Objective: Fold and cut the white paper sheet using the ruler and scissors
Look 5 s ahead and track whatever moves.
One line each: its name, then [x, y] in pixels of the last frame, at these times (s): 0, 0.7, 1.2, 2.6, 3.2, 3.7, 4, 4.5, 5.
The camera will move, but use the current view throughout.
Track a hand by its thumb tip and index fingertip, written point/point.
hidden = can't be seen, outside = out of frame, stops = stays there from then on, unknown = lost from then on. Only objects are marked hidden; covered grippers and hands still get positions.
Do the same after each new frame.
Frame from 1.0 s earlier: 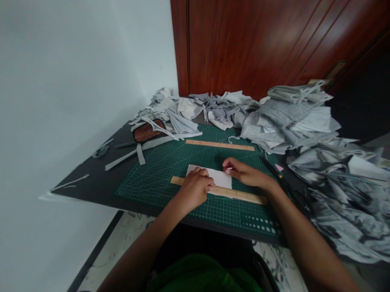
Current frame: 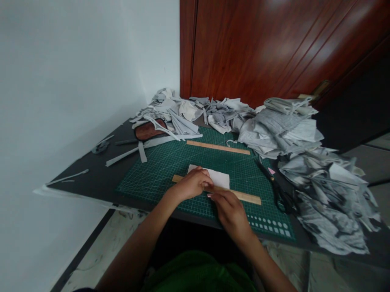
pink tailor's chalk: [210, 195] hidden hidden hidden hidden hidden hidden hidden [226, 192]
right hand: [219, 201]/[208, 196] [211, 196]/[202, 190] [209, 196]/[202, 195] [222, 199]/[213, 198] [213, 195]/[203, 190] [229, 200]/[221, 201] [233, 201]/[224, 202] [221, 197]/[212, 196] [227, 191]/[227, 189]

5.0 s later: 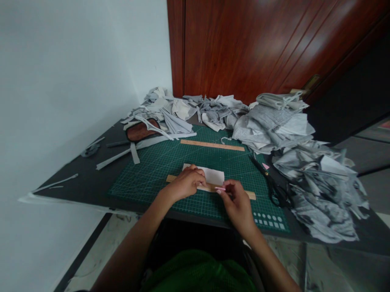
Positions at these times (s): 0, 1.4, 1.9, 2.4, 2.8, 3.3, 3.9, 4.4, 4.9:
pink tailor's chalk: [220, 190] [207, 193] [207, 193] hidden hidden hidden hidden [218, 193] [221, 192]
right hand: [221, 188]/[221, 187] [216, 200]/[207, 194] [214, 197]/[206, 192] [206, 195]/[198, 191] [205, 195]/[197, 192] [206, 194]/[198, 192] [213, 195]/[202, 192] [227, 199]/[217, 198] [219, 196]/[219, 192]

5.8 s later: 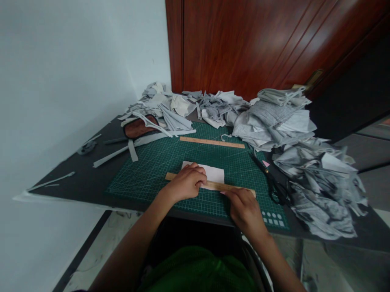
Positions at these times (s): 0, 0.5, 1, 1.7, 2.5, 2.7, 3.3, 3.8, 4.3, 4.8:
pink tailor's chalk: [223, 193] [223, 192] [223, 193] [213, 191] [205, 185] [204, 184] [185, 171] [179, 183] stops
left hand: [199, 183]/[204, 188] [198, 183]/[204, 189] [198, 183]/[204, 189] [197, 183]/[204, 188] [203, 184]/[199, 191] [206, 189]/[200, 191] [184, 173]/[187, 173] [175, 183]/[181, 185] [174, 187]/[182, 186] [174, 187]/[183, 188]
right hand: [234, 199]/[223, 194] [230, 196]/[224, 196] [229, 195]/[225, 197] [218, 193]/[215, 197] [208, 184]/[203, 185] [208, 185]/[204, 184] [214, 192]/[200, 187] [212, 192]/[202, 184] [206, 190]/[202, 186] [207, 190]/[201, 185]

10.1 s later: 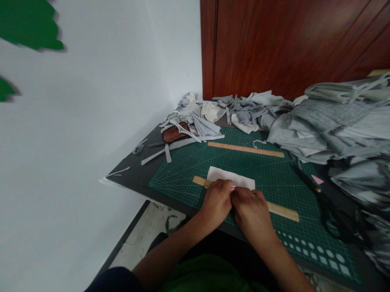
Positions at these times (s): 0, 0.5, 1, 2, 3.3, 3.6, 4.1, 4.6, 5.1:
light wooden ruler: [241, 196] [241, 196] [241, 196] [241, 196] [238, 193] [238, 194] [239, 196] [240, 197] [252, 201]
pink tailor's chalk: [233, 187] [234, 188] [234, 188] [231, 182] [271, 182] [254, 196] hidden hidden hidden
left hand: [230, 189]/[235, 192] [229, 191]/[236, 193] [229, 191]/[236, 193] [233, 183]/[235, 187] [238, 192]/[244, 194] [239, 197]/[244, 196] [244, 202]/[243, 196] stops
right hand: [239, 201]/[230, 196] [240, 202]/[229, 195] [241, 201]/[230, 197] [238, 192]/[233, 182] [272, 175]/[268, 178] [252, 194]/[252, 202] [259, 205]/[260, 208] [262, 205]/[262, 207] [277, 213]/[279, 214]

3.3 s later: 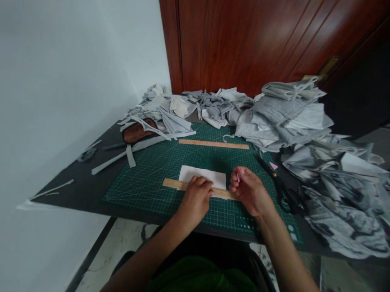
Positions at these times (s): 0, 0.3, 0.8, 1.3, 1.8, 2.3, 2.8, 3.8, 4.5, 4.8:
light wooden ruler: [210, 191] [210, 193] [211, 194] [212, 195] [224, 197] stops
pink tailor's chalk: [238, 177] [224, 193] hidden hidden hidden hidden hidden hidden hidden hidden
left hand: [211, 190]/[216, 191] [212, 195]/[217, 193] [217, 199]/[215, 194] [217, 200]/[215, 193] [218, 201]/[215, 193] [216, 199]/[214, 194] [214, 195]/[214, 194] stops
right hand: [238, 171]/[235, 173] [223, 191]/[223, 199] [230, 200]/[231, 202] [233, 199]/[233, 201] [245, 203]/[247, 204] [249, 202]/[249, 204] [248, 204]/[242, 200] stops

